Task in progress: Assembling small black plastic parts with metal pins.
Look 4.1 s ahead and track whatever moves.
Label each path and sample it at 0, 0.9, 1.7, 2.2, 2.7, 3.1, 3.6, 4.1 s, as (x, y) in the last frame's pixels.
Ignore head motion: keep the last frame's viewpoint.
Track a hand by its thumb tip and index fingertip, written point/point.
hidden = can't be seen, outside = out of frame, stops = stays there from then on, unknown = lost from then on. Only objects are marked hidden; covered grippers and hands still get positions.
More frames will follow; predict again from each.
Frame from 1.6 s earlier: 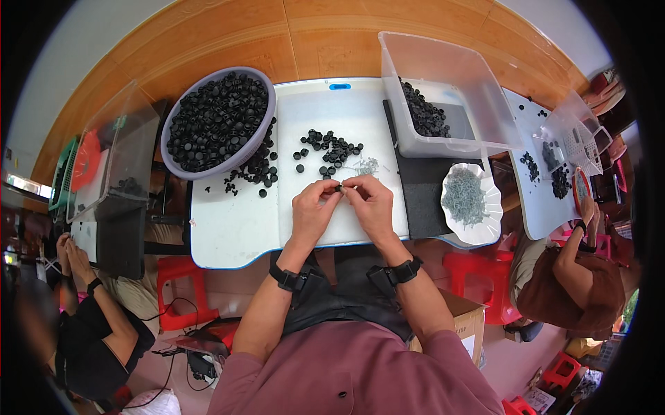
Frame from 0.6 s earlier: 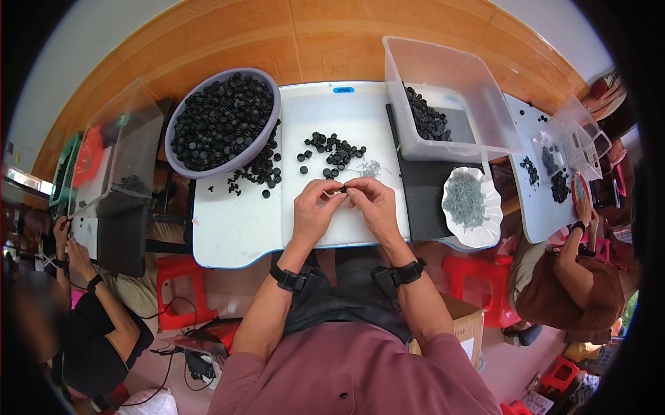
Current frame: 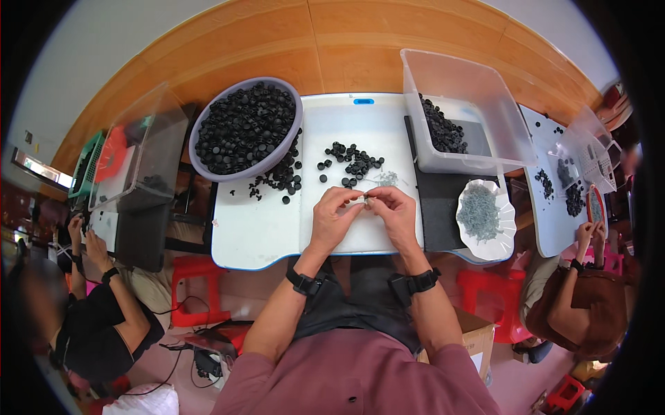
black plastic wheel: (323, 178) (347, 196) (347, 203) stops
left hand: (359, 204)/(358, 193) (347, 204)/(343, 192) (346, 210)/(344, 197) (351, 212)/(350, 199) stops
right hand: (370, 201)/(368, 193) (367, 200)/(368, 191) (359, 206)/(358, 199) (363, 205)/(360, 200) (364, 206)/(361, 201) (364, 206)/(363, 201) (364, 207)/(362, 203) (359, 209)/(358, 203)

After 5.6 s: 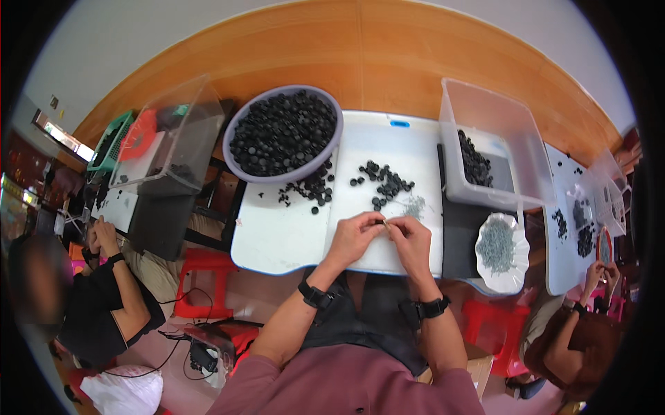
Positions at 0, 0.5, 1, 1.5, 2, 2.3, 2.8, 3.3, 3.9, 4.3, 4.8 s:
left hand: (383, 229)/(384, 220) (349, 190)/(347, 179) (361, 204)/(367, 193) (379, 215)/(373, 205) (377, 212)/(373, 200) (379, 211)/(376, 199) (379, 212)/(377, 200) (384, 219)/(384, 205) (368, 218)/(366, 207) (345, 183)/(346, 171) (357, 187)/(363, 181)
right hand: (391, 227)/(391, 224) (395, 228)/(394, 226) (414, 216)/(414, 212) (416, 216)/(416, 212) (425, 224)/(426, 215) (420, 231)/(421, 219) (417, 231)/(419, 224) (411, 226)/(412, 222) (416, 221)/(416, 217) (409, 222)/(412, 218) (406, 221)/(408, 217)

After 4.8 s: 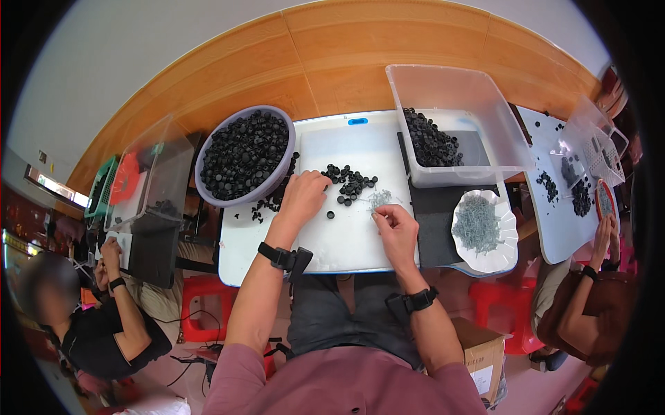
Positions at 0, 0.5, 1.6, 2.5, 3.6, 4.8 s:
small black plastic hub: hidden hidden (321, 196) (339, 202) (362, 221) (369, 221)
thin metal pin: (372, 212) (373, 211) (373, 212) (373, 213) (365, 222) (363, 223)
left hand: (322, 192)/(328, 185) (336, 204)/(338, 196) (323, 204)/(323, 192) (338, 209)/(336, 202) (362, 228)/(361, 217) (364, 230)/(362, 216)

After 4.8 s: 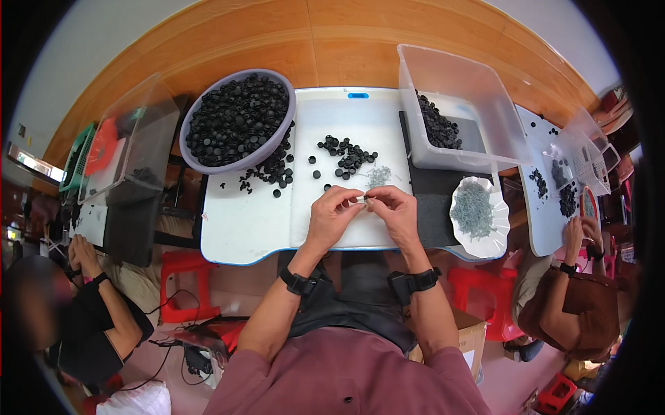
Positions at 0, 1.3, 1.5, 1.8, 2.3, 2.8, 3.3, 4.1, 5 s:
black plastic wheel: (327, 187) (352, 198) (352, 199) (355, 198) (356, 198) (355, 200) (351, 199) (353, 200) (359, 198)

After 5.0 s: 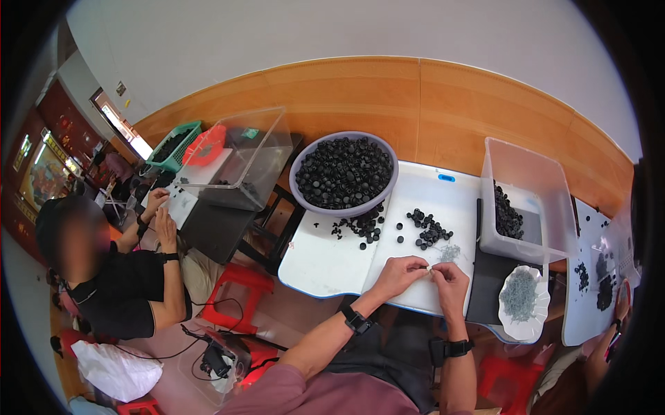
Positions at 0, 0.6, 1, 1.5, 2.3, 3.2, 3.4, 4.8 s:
black plastic wheel: (400, 239) (400, 239) (400, 239) (414, 248) (418, 255) (415, 261) stops
left hand: (425, 272)/(425, 264) (358, 200)/(366, 189) (393, 225)/(399, 214) (414, 254)/(415, 244) (418, 262)/(419, 249) (401, 226)/(404, 216) (403, 218)/(406, 209) (425, 269)/(424, 259)
right hand: (434, 271)/(433, 268) (436, 266)/(436, 265) (443, 265)/(444, 263) (452, 263)/(454, 259) (445, 249)/(445, 248) (440, 261)/(442, 260) (438, 262)/(440, 259) (433, 265)/(434, 261)

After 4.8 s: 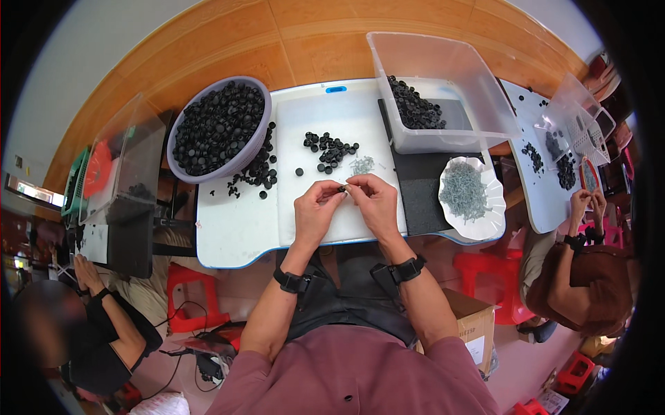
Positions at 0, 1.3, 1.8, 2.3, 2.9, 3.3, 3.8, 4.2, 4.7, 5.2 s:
small black plastic hub: (342, 189) (341, 189) (336, 184) (349, 184) (354, 179) (345, 184) (339, 189) stops
left hand: (341, 194)/(337, 184) (342, 195)/(339, 185) (337, 189)/(334, 183) (340, 191)/(341, 182) (318, 186)/(314, 175) (333, 198)/(327, 185) stops

